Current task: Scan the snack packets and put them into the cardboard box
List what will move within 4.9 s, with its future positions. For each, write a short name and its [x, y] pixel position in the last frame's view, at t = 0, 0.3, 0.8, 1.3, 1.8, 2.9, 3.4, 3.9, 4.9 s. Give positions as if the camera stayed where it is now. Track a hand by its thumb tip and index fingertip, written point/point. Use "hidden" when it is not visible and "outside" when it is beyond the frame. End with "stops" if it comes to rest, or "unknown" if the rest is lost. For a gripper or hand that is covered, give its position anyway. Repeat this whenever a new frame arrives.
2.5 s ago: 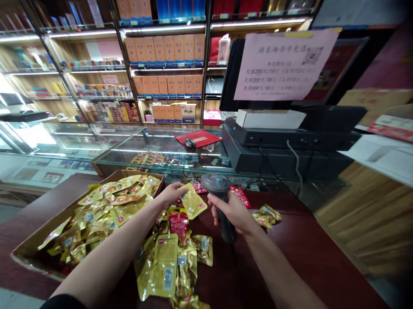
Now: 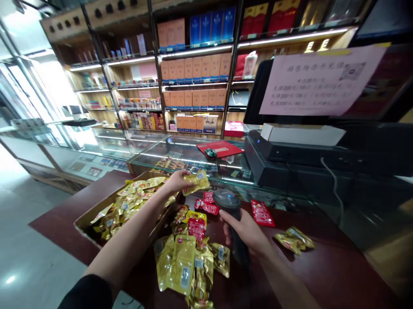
gray barcode scanner: [231, 213] [227, 214] [231, 214] [237, 208] [234, 210] [224, 218] [219, 219] [221, 217] [225, 217]
flat gold snack packet: [197, 182] [150, 186] hidden hidden hidden hidden hidden hidden hidden
bright yellow snack packet: [196, 217] [196, 217] [196, 217] [202, 220] [199, 214] [203, 189] [201, 190] [201, 190] [160, 197]
left hand: [195, 186]/[191, 179] [157, 174]/[152, 169] [198, 202]/[199, 202] [192, 223]/[198, 222] [195, 222]/[201, 208] [206, 194]/[204, 192] [207, 194]/[203, 192] [207, 193]/[203, 193] [183, 192]/[180, 188]
right hand: [218, 210]/[223, 218] [213, 213]/[220, 221] [218, 211]/[222, 218] [225, 207]/[229, 214] [221, 209]/[226, 216] [212, 215]/[217, 219] [208, 219]/[214, 223] [209, 217]/[215, 221] [212, 217]/[217, 224]

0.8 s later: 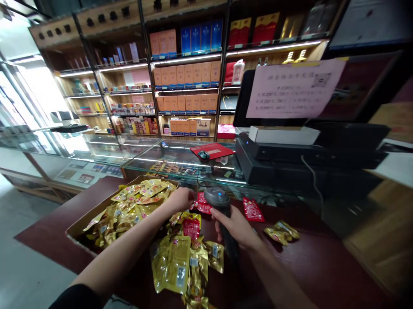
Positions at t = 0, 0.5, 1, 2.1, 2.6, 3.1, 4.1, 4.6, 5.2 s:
gray barcode scanner: [221, 210] [228, 205] [225, 207] [216, 215] [212, 216] [213, 214] [216, 213] stops
bright yellow snack packet: [192, 217] [197, 219] [194, 214] [196, 189] [195, 191] [194, 190] [155, 198] [129, 204] [129, 204]
small gold snack packet: hidden hidden hidden hidden hidden hidden [174, 218] [184, 209] [195, 200]
left hand: [192, 202]/[193, 202] [187, 224]/[193, 222] [190, 222]/[195, 208] [200, 194]/[198, 192] [200, 194]/[197, 193] [200, 193]/[197, 193] [177, 193]/[174, 189] [188, 216]/[186, 217] [198, 205]/[196, 200]
right hand: [209, 207]/[214, 215] [216, 204]/[221, 211] [212, 206]/[218, 213] [205, 213]/[210, 216] [201, 217]/[207, 221] [202, 215]/[208, 219] [204, 213]/[210, 220] [208, 208]/[213, 214] [207, 210]/[212, 218]

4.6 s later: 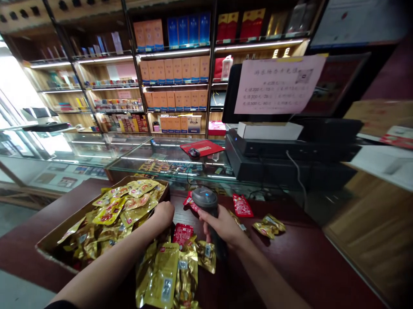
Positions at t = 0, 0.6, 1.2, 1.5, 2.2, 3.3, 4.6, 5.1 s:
gray barcode scanner: [209, 209] [207, 211] [201, 214] [201, 214] [206, 211] [220, 206] [218, 202] [218, 202]
small gold snack packet: [172, 211] [183, 200] [184, 201] [184, 201] [183, 197] hidden hidden hidden
red snack packet: [183, 234] [183, 234] [183, 234] [183, 234] [183, 234] [183, 234] [192, 217] [186, 199]
left hand: [177, 217]/[176, 218] [186, 205]/[185, 200] [188, 209]/[187, 203] [188, 211]/[189, 204] [188, 203]/[185, 198] [173, 194]/[172, 189] [199, 229]/[192, 211] [189, 201]/[184, 198]
right hand: [196, 209]/[201, 214] [195, 211]/[201, 218] [191, 215]/[196, 223] [189, 217]/[196, 223] [195, 211]/[199, 220] [207, 203]/[211, 213] stops

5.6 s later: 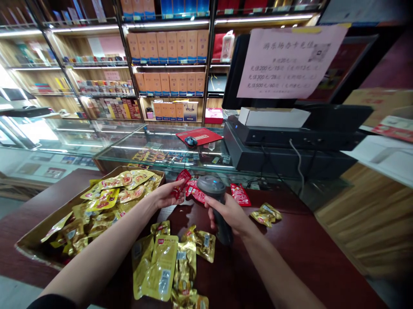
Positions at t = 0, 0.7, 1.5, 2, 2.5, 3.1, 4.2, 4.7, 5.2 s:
gray barcode scanner: [215, 197] [202, 207] [205, 207] [206, 206] [214, 201] [225, 194] [202, 206] [202, 207] [206, 204]
red snack packet: [181, 183] [180, 183] [181, 180] [129, 165] [113, 181] stops
red snack packet: [198, 195] hidden hidden hidden hidden [203, 196] [184, 179] stops
left hand: [184, 179]/[187, 186] [187, 187]/[184, 185] [187, 182]/[182, 181] [135, 164]/[132, 163] [150, 169]/[147, 166] [202, 199]/[206, 193] [192, 183]/[187, 181] [193, 182]/[187, 180] [192, 179]/[187, 176]
right hand: [204, 197]/[208, 206] [190, 211]/[197, 215] [192, 207]/[199, 215] [194, 209]/[200, 216] [201, 203]/[206, 211] [215, 192]/[216, 202] [191, 209]/[199, 212] [191, 209]/[199, 214] [195, 206]/[201, 212]

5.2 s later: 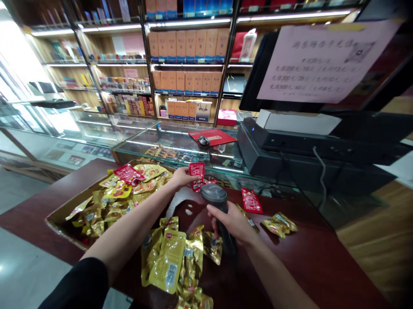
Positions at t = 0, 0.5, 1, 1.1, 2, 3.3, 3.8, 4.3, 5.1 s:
gray barcode scanner: [218, 205] [217, 208] [232, 200] [238, 197] [227, 200] [207, 214] [211, 211] [210, 213] [279, 198]
red snack packet: [197, 175] [129, 165] [123, 186] stops
red snack packet: [210, 181] [210, 181] [210, 181] [210, 181] [196, 190] [192, 183] [189, 175] [125, 174] [120, 196]
left hand: [203, 178]/[198, 175] [139, 166]/[136, 161] [178, 173]/[176, 168] [191, 178]/[189, 175] [195, 197]/[194, 188] [197, 180]/[193, 181] [195, 172]/[190, 174] [133, 164]/[131, 165] [235, 190]/[228, 186]
right hand: [206, 205]/[212, 212] [204, 209]/[210, 216] [219, 199]/[222, 208] [226, 195]/[228, 203] [216, 200]/[220, 207] [196, 214]/[202, 216] [199, 211]/[205, 215] [197, 215]/[203, 222] [267, 193]/[265, 204]

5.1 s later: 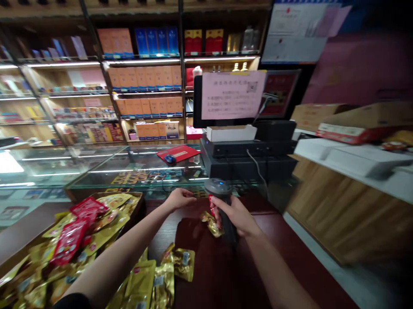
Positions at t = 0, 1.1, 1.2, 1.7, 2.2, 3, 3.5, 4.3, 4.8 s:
gray barcode scanner: [221, 198] [162, 220] [161, 216] [163, 216] [163, 215] [158, 221] [200, 222] [238, 230] [193, 267]
red snack packet: [214, 209] [146, 212] [147, 212] [148, 211] [150, 212] [67, 217] [91, 217] stops
crinkled gold snack packet: [237, 224] [237, 224] [237, 224] [237, 224] [237, 224] [237, 224] [237, 224] [191, 221] [155, 229]
crinkled gold snack packet: [243, 216] [243, 216] [243, 216] [243, 216] [243, 216] [243, 216] [243, 216] [195, 218] [133, 227]
pile of gold snack packets: [154, 282] [154, 282] [154, 282] [154, 282] [154, 282] [154, 282] [154, 282] [154, 282] [153, 290]
left hand: [198, 199]/[193, 197] [155, 212]/[154, 207] [154, 213]/[155, 208] [153, 214]/[154, 208] [153, 213]/[154, 209] [65, 217]/[68, 206] [166, 210]/[167, 199] [201, 236]/[203, 220] outside/[158, 293]
right hand: [211, 197]/[214, 206] [149, 221]/[156, 231] [148, 218]/[155, 228] [151, 218]/[159, 228] [151, 219]/[159, 228] [144, 227]/[154, 235] [187, 222]/[194, 232] [224, 226]/[228, 238] [175, 269]/[183, 278]

